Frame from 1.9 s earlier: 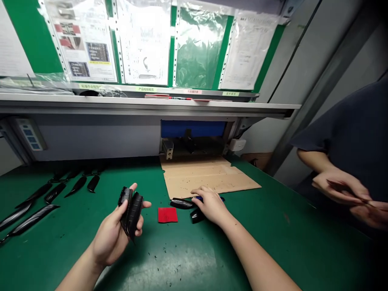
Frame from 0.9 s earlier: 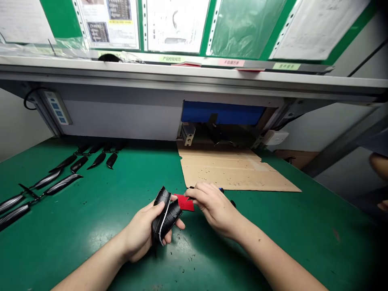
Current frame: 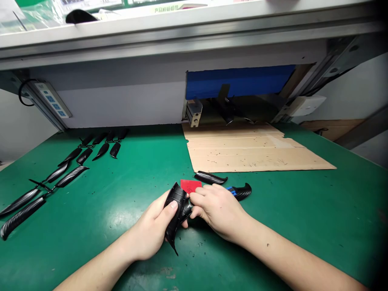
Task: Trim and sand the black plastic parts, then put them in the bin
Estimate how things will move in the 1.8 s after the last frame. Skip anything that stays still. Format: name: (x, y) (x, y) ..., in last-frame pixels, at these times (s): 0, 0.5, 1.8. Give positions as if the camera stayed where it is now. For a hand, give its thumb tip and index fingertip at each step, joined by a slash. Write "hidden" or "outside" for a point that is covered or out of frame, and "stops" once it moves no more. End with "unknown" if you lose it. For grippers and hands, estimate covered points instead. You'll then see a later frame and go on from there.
blue utility knife: (224, 192) hidden (236, 190)
bunch of curved black plastic parts: (177, 212) (178, 212) (185, 228)
left hand: (178, 200)/(186, 194) (175, 199)/(188, 193) (191, 215)/(194, 227)
right hand: (186, 207)/(195, 210) (204, 212)/(188, 199) (186, 216)/(200, 207)

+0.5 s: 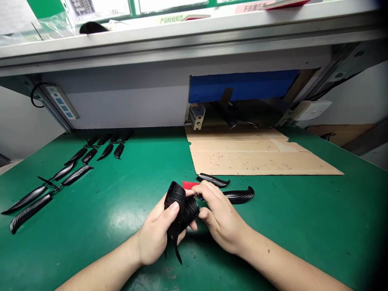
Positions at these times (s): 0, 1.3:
bunch of curved black plastic parts: (180, 213) (187, 230)
left hand: (177, 200)/(190, 195) (192, 217)/(195, 229)
right hand: (205, 213)/(190, 201) (188, 218)/(202, 209)

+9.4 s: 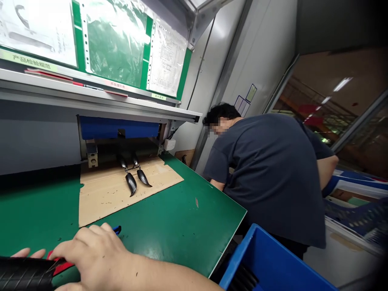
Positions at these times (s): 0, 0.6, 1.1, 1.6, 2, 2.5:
blue utility knife: (106, 236) (105, 228) (101, 230) hidden hidden hidden
bunch of curved black plastic parts: hidden (11, 277) outside (3, 285) (3, 289) (16, 274)
right hand: outside/(59, 249) (42, 285)/(65, 247) (40, 285)/(68, 259) (46, 279)/(71, 267) (47, 277)/(58, 268) (39, 276)/(50, 273)

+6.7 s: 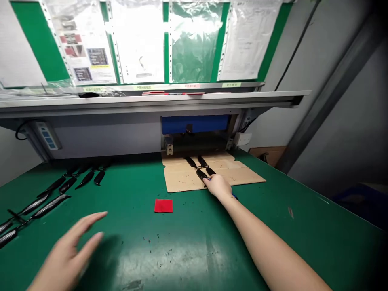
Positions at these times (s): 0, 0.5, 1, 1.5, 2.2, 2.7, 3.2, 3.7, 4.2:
red sanding pad: (164, 206) (164, 206) (163, 207) (152, 214) (157, 210) (162, 210) (166, 210) stops
blue utility knife: hidden (192, 210) (191, 199) stops
black plastic parts on a sprue: (201, 168) (146, 188) (128, 213) (134, 220) (139, 220) (139, 222) (136, 233) (154, 242) (149, 220)
left hand: (101, 233)/(103, 214) (139, 177)/(149, 175) (139, 196)/(154, 198) (146, 209)/(146, 219) (147, 209)/(149, 224) (148, 207)/(156, 218) (141, 205)/(145, 196) (158, 220)/(151, 230) (141, 199)/(136, 212)
right hand: (205, 179)/(210, 183) (173, 220)/(172, 207) (163, 213)/(161, 206) (153, 215)/(146, 205) (160, 209)/(153, 202) (165, 203)/(154, 204) (171, 196)/(167, 191) (163, 228)/(162, 224) (174, 192)/(175, 192)

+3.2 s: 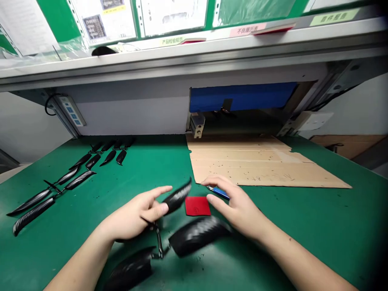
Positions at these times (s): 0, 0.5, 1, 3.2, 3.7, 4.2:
black plastic parts on a sprue: (162, 234) (186, 250) (179, 221) (180, 215) hidden hidden
left hand: (170, 201)/(171, 187) (193, 228)/(181, 233) (169, 195)/(162, 207) (172, 181)/(178, 189) (62, 142)/(68, 140) (200, 194)/(203, 200)
right hand: (209, 195)/(202, 187) (195, 230)/(194, 227) (212, 189)/(213, 189) unknown

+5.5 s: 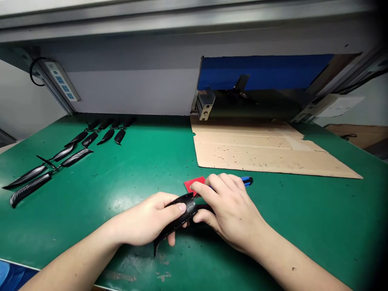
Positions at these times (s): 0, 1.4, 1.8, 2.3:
blue utility knife: (239, 182) (240, 187) (223, 194) (242, 181)
detached black plastic shells: (177, 217) (177, 223) (179, 216) (180, 201)
left hand: (188, 202)/(188, 222) (190, 207)/(189, 227) (189, 200)/(184, 216) (183, 190)/(186, 191)
right hand: (193, 217)/(193, 190) (192, 217)/(200, 201) (213, 204)/(210, 201) (192, 214)/(199, 189)

